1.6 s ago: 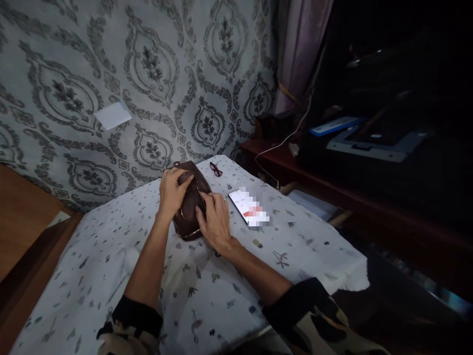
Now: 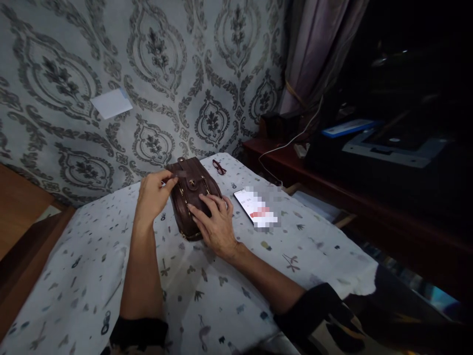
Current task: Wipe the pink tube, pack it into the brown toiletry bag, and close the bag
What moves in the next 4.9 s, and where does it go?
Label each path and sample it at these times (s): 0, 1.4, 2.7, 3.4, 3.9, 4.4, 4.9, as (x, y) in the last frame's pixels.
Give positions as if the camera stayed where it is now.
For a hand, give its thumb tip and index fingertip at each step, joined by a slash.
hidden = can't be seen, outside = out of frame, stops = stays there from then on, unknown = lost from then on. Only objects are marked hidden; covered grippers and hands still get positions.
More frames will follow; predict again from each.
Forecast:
left hand: (176, 179)/(175, 185) (199, 174)/(197, 181) (180, 183)/(179, 190) (186, 187)/(187, 188) (204, 179)/(206, 181) (205, 180)/(204, 186) (206, 182)/(205, 188)
right hand: (196, 216)/(188, 206) (201, 207)/(207, 203) (194, 216)/(197, 208) (197, 218)/(199, 207) (209, 219)/(204, 205) stops

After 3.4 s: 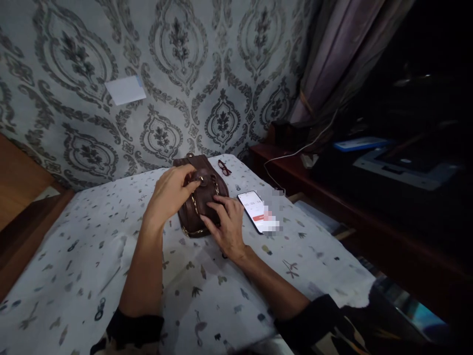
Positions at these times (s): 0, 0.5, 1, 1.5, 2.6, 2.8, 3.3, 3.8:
left hand: (196, 182)/(196, 184) (215, 176)/(216, 178) (217, 177)/(214, 183) (218, 180)/(215, 186) (194, 192)/(183, 199) (195, 193)/(187, 199) (220, 184)/(219, 183) (218, 181)/(215, 187)
right hand: (203, 214)/(206, 204) (215, 216)/(212, 202) (214, 215)/(210, 200) (214, 215)/(211, 201) (211, 218)/(199, 209) stops

